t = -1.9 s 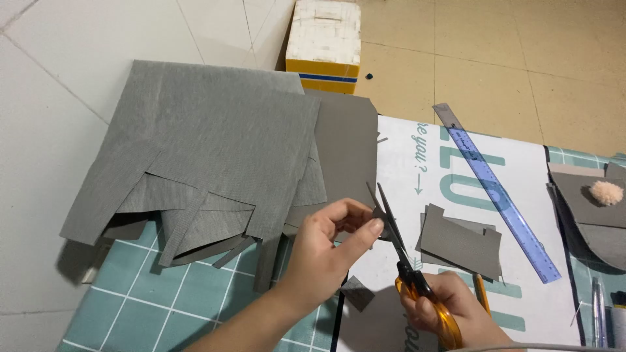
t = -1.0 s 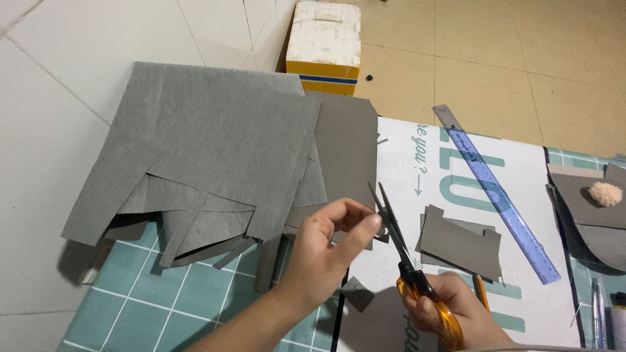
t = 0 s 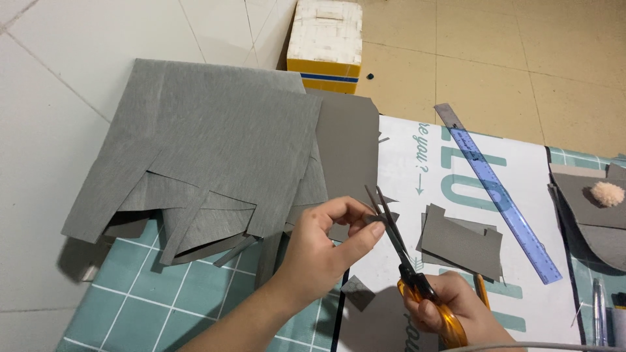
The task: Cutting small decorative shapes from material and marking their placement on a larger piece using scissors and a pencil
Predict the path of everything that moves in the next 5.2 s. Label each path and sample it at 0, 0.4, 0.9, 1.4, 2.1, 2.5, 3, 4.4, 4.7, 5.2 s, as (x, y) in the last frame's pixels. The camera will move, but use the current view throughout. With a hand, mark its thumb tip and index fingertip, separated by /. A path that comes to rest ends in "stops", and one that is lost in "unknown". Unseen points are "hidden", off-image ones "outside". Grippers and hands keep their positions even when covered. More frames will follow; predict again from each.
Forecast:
small gray clover cutout: (376, 218) (375, 214) (375, 212) (375, 210) (377, 210) (382, 214) (389, 219) (381, 219) (379, 215) (375, 210)
left hand: (380, 225)/(375, 233) (376, 223)/(372, 231) (375, 219)/(372, 230) (373, 216)/(372, 225) (375, 217)/(373, 226) (378, 218)/(378, 224) (382, 224)/(381, 229) (378, 222)/(375, 229) (375, 218)/(372, 227) (372, 214)/(370, 223)

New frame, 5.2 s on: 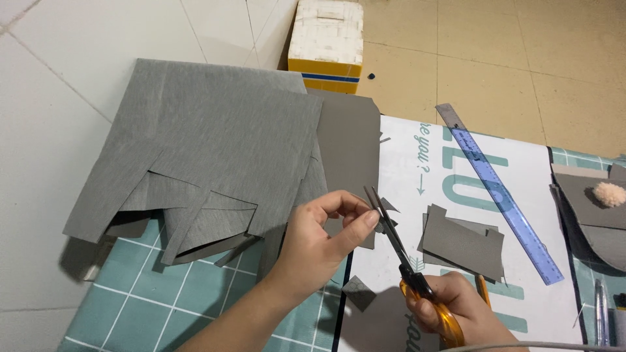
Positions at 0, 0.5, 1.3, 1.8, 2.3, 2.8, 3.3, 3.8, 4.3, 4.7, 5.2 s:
orange-handled scissors: (406, 265) (406, 264) (490, 240) (452, 289) (486, 278) (489, 245) (493, 237) (452, 247) (411, 271) stops
small gray clover cutout: (377, 211) (374, 206) (416, 259) (407, 254) (408, 251) (417, 260) (422, 254) (408, 250) (394, 237) stops
left hand: (374, 215)/(371, 224) (368, 208)/(367, 217) (412, 261)/(412, 255) (404, 250)/(405, 252) (403, 244)/(404, 244) (411, 253)/(412, 253) (415, 255)/(416, 249) (404, 249)/(405, 247) (393, 236)/(390, 238) stops
right hand: (411, 300)/(418, 316) (411, 296)/(423, 314) (419, 269)/(426, 272) (411, 267)/(419, 260) (422, 267)/(422, 244) (426, 265)/(422, 266) (427, 257)/(439, 282) (412, 271)/(430, 284) (391, 300)/(426, 313) (394, 299)/(422, 310) (394, 299)/(431, 309)

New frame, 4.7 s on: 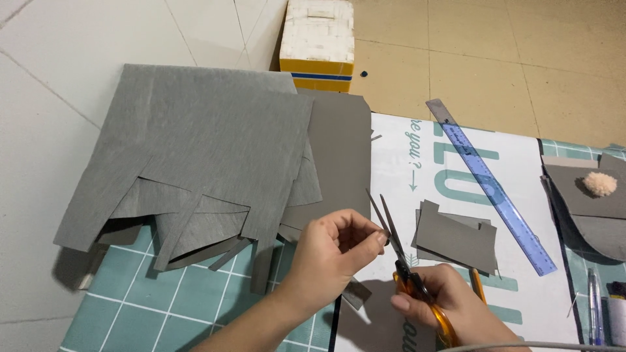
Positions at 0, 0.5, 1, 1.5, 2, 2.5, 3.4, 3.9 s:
orange-handled scissors: (403, 264) (404, 265) (403, 265) (444, 232) (470, 226) (469, 224) (576, 194) (578, 194)
small gray clover cutout: (385, 236) (385, 236) (382, 235) (386, 230) (406, 252) (409, 252) (440, 232) hidden
left hand: (386, 238)/(380, 241) (384, 237)/(378, 240) (381, 235)/(375, 238) (383, 226)/(392, 223) (388, 234)/(402, 234) (400, 252)/(400, 255) (430, 228)/(429, 235) (418, 225)/(426, 232)
right hand: (388, 298)/(416, 308) (388, 297)/(424, 306) (387, 293)/(427, 304) (407, 256)/(416, 279) (415, 251)/(418, 264) (415, 250)/(423, 268) (512, 206)/(519, 218) (517, 208)/(517, 218)

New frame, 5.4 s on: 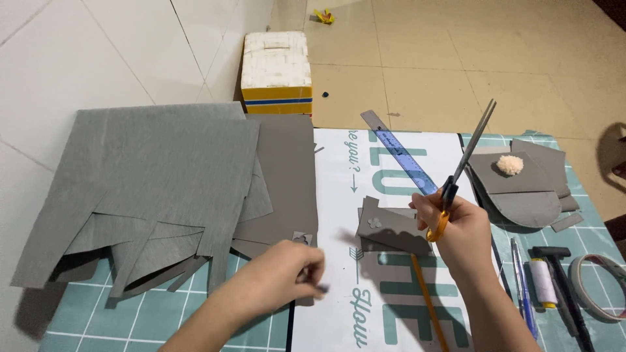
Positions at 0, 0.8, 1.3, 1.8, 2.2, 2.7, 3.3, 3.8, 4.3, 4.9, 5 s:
orange-handled scissors: (454, 180) (375, 224) (340, 251) stops
small gray square with traced flower: (311, 289) (338, 236) (319, 215) (319, 214) (317, 213) (315, 212) (316, 212) (315, 213) (322, 219) stops
left hand: (321, 301)/(309, 288) (329, 243)/(330, 238) (306, 222)/(307, 226) (304, 222)/(306, 224) (302, 220)/(306, 226) (300, 219)/(303, 225) (297, 218)/(300, 223) (296, 218)/(299, 222) (306, 226)/(308, 230) (307, 226)/(307, 226) (310, 228)/(313, 226)
right hand: (415, 198)/(417, 211) (348, 249)/(359, 266) (330, 283)/(343, 300) (335, 283)/(355, 299) (340, 283)/(356, 298) stops

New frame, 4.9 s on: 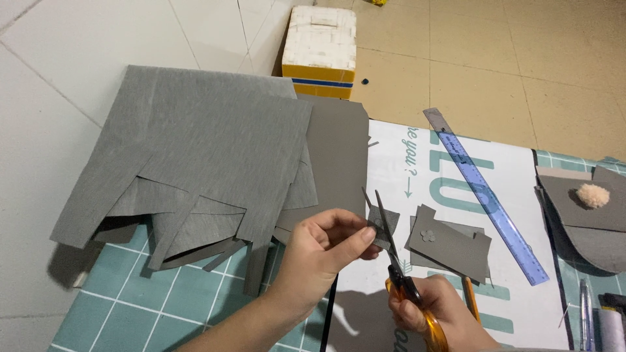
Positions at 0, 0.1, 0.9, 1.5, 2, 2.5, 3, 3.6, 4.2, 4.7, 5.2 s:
small gray square with traced flower: (382, 225) (380, 226) (376, 227) (381, 230) (377, 229) (372, 231) (375, 234) (368, 231) (376, 226) stops
left hand: (370, 233)/(368, 232) (371, 235)/(371, 232) (379, 242)/(364, 246) (377, 235)/(376, 238) (372, 231)/(369, 234) (368, 229)/(360, 236) (370, 232)/(363, 237) (359, 222)/(358, 222) (374, 237)/(370, 244) (373, 236)/(370, 242) (364, 229)/(356, 238)
right hand: (395, 302)/(399, 313) (394, 299)/(402, 317) (408, 286)/(408, 311) (402, 295)/(412, 318) (402, 298)/(406, 317) (398, 299)/(400, 318) (401, 302)/(404, 323) (398, 305)/(398, 320) (396, 301)/(407, 323) (400, 303)/(404, 321) (399, 306)/(403, 321)

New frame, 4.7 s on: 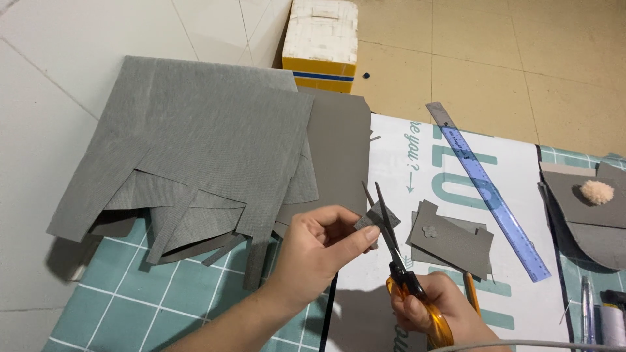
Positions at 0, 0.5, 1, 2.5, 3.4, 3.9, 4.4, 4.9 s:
small gray square with traced flower: (379, 220) (375, 220) (376, 223) (387, 223) (382, 222) (390, 233) (383, 231) (378, 226)
left hand: (376, 231)/(373, 237) (366, 224)/(359, 233) (364, 223)/(363, 228) (382, 239)/(381, 241) (374, 226)/(372, 230) (381, 234)/(380, 235) (376, 233)/(375, 234) (370, 226)/(368, 231)

